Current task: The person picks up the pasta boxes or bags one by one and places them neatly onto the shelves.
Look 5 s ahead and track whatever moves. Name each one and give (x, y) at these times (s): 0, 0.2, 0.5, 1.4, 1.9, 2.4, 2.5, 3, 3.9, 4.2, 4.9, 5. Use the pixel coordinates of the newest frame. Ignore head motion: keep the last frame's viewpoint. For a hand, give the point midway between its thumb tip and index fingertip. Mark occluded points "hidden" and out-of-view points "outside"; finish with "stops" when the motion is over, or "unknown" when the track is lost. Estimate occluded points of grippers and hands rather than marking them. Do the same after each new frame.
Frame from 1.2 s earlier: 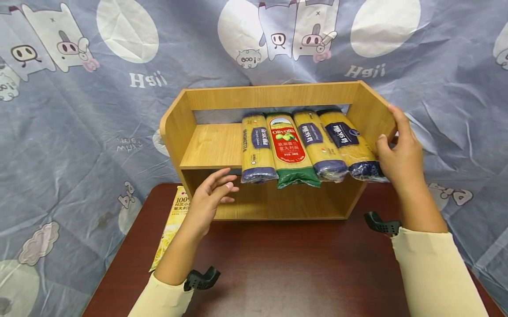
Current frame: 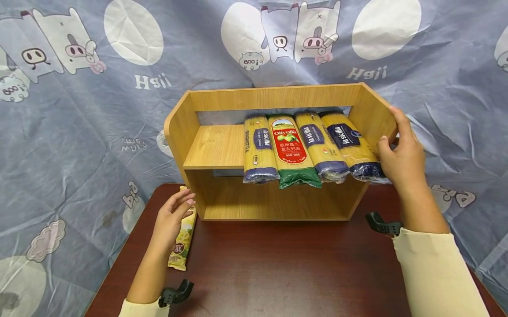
yellow pasta bag with '100%' label: (185, 226) (185, 226) (185, 226) (185, 226) (183, 224) (185, 222) (185, 221) (186, 221) (185, 219) stops
left hand: (196, 194) (192, 198) (185, 205) (171, 234) (178, 235) (182, 237) (183, 240) (187, 238) (188, 230) (190, 229) (189, 226) (189, 225)

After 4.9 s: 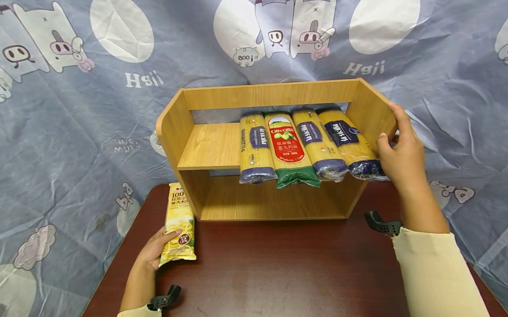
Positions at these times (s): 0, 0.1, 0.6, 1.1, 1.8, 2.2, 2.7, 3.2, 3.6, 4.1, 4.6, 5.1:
yellow pasta bag with '100%' label: (179, 220) (179, 219) (176, 212) (170, 205) (163, 197) (158, 194) (167, 193) (188, 195) (199, 197) (201, 199) (201, 194) (202, 190)
left hand: (185, 227) (185, 226) (182, 220) (177, 216) (174, 213) (172, 211) (180, 213) (197, 217) (206, 216) (206, 213) (206, 209) (206, 202)

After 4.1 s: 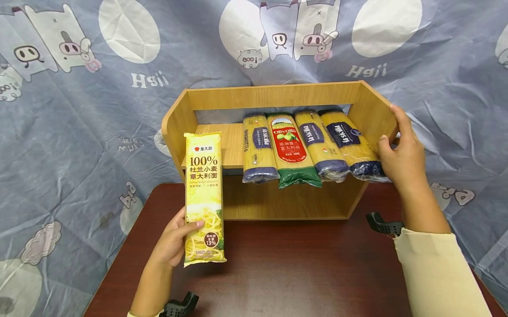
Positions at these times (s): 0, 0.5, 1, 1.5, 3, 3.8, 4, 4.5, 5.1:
yellow pasta bag with '100%' label: (204, 197) (205, 193) (205, 189) (206, 179) (210, 166) (211, 166) (212, 164) (218, 160) (224, 154)
left hand: (209, 212) (210, 207) (209, 201) (209, 191) (203, 175) (203, 190) (205, 188) (211, 180) (217, 172)

